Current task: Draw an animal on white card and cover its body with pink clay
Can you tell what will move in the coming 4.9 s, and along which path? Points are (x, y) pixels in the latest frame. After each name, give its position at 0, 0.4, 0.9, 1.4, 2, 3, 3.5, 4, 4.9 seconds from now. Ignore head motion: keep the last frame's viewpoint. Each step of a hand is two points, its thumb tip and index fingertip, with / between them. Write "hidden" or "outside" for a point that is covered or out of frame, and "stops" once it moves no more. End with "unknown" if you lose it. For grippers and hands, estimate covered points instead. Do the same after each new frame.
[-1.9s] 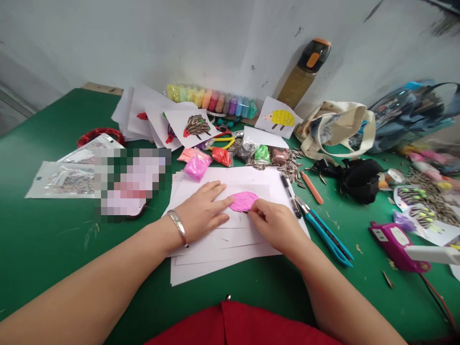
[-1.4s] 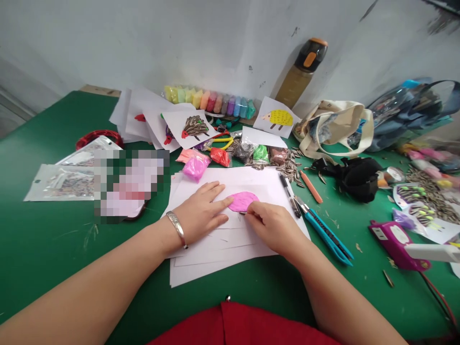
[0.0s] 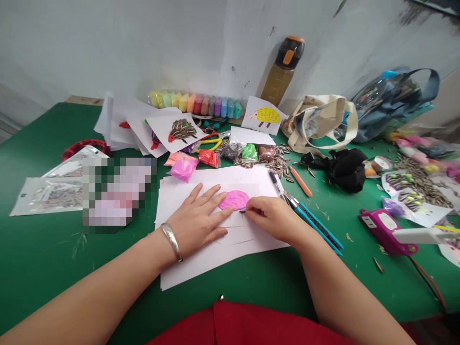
sunflower seed: (243, 212) (240, 212) (251, 201) (248, 197) (245, 193) (241, 207) (243, 203) (243, 205) (243, 217)
left hand: (226, 228)/(233, 209) (220, 221)/(228, 213) (228, 232)/(236, 210) (224, 238)/(232, 214) stops
right hand: (250, 211)/(249, 216) (248, 211)/(246, 215) (258, 203)/(256, 207) (256, 197)/(249, 200) (250, 194)/(246, 198) (247, 205)/(244, 212) (250, 203)/(247, 210) (250, 205)/(243, 206) (254, 217)/(243, 217)

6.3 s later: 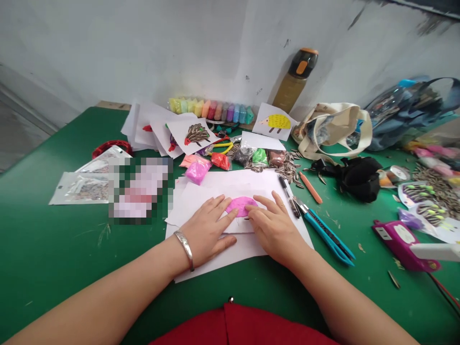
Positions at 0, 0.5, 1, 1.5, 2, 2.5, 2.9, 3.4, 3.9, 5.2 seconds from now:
sunflower seed: (247, 218) (245, 217) (241, 222) (232, 223) (229, 227) (230, 226) (231, 229) (242, 226) (245, 226) (239, 218)
left hand: (234, 237)/(238, 212) (233, 237)/(238, 212) (230, 228)/(233, 208) (222, 223)/(225, 209) (225, 219)/(227, 208) (226, 217)/(228, 205) (223, 217)/(227, 204) (225, 218)/(228, 203) (226, 222)/(229, 204) (227, 222)/(230, 205)
right hand: (256, 220)/(248, 221) (254, 216)/(246, 217) (250, 222)/(240, 222) (244, 223)/(230, 220) (237, 227)/(228, 227) (239, 227)/(230, 227) (240, 229)/(231, 230) (254, 226)/(242, 228) (256, 222)/(245, 223) (250, 217)/(241, 218)

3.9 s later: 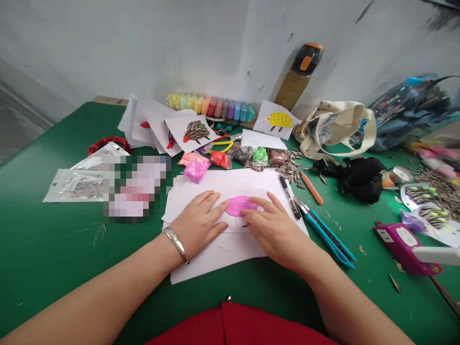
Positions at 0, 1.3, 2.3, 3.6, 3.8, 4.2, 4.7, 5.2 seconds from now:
sunflower seed: (244, 226) (238, 218) (254, 213) (246, 229) (247, 228) (252, 218) (248, 214) (242, 212)
right hand: (256, 223)/(245, 223) (250, 217)/(240, 218) (264, 211)/(254, 210) (259, 227)/(245, 227) (257, 226)/(245, 227) (257, 219)/(250, 219) (251, 214)/(248, 218) (243, 215)/(241, 218)

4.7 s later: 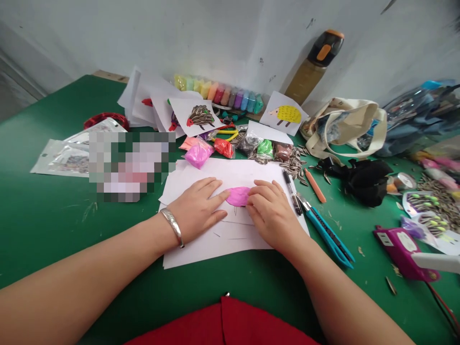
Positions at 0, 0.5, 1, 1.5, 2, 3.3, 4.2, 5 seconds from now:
left hand: (225, 211)/(230, 194) (225, 211)/(231, 193) (225, 214)/(232, 194) (226, 222)/(235, 200) stops
right hand: (251, 205)/(248, 209) (243, 205)/(241, 208) (252, 198)/(248, 200) (256, 199)/(251, 202) (261, 196)/(256, 200) (269, 205)/(249, 195) (257, 206)/(241, 198) (259, 203)/(243, 193)

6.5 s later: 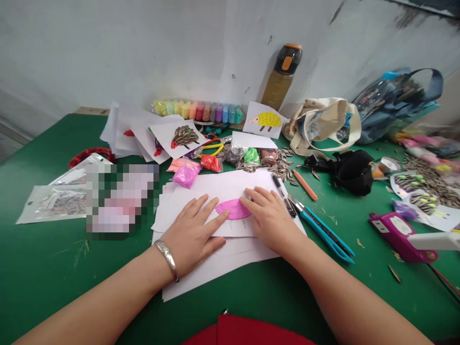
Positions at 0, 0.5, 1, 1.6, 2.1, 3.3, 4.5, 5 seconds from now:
right hand: (258, 214)/(240, 201) (258, 214)/(239, 200) (260, 214)/(242, 203) (257, 216)/(238, 208) (249, 228)/(228, 222) (251, 225)/(230, 219) (257, 221)/(236, 217) (237, 222)/(232, 208)

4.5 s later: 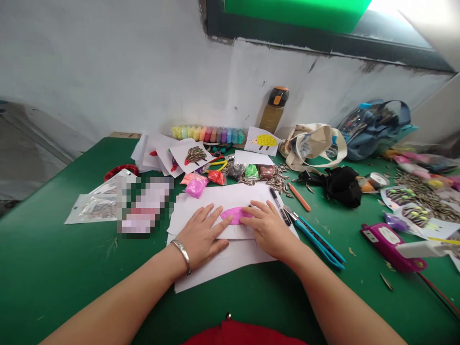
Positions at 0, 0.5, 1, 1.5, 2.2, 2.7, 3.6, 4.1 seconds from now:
left hand: (225, 240)/(231, 218) (226, 240)/(228, 216) (226, 240)/(228, 215) (227, 239)/(227, 212) (223, 230)/(224, 211) (204, 199)/(206, 197) (210, 181)/(217, 172) (215, 175)/(216, 172)
right hand: (257, 227)/(239, 223) (240, 227)/(235, 215) (239, 226)/(236, 210) (241, 226)/(238, 208) (240, 225)/(236, 209) (243, 207)/(239, 207) (248, 209)/(245, 212) (248, 210)/(246, 214)

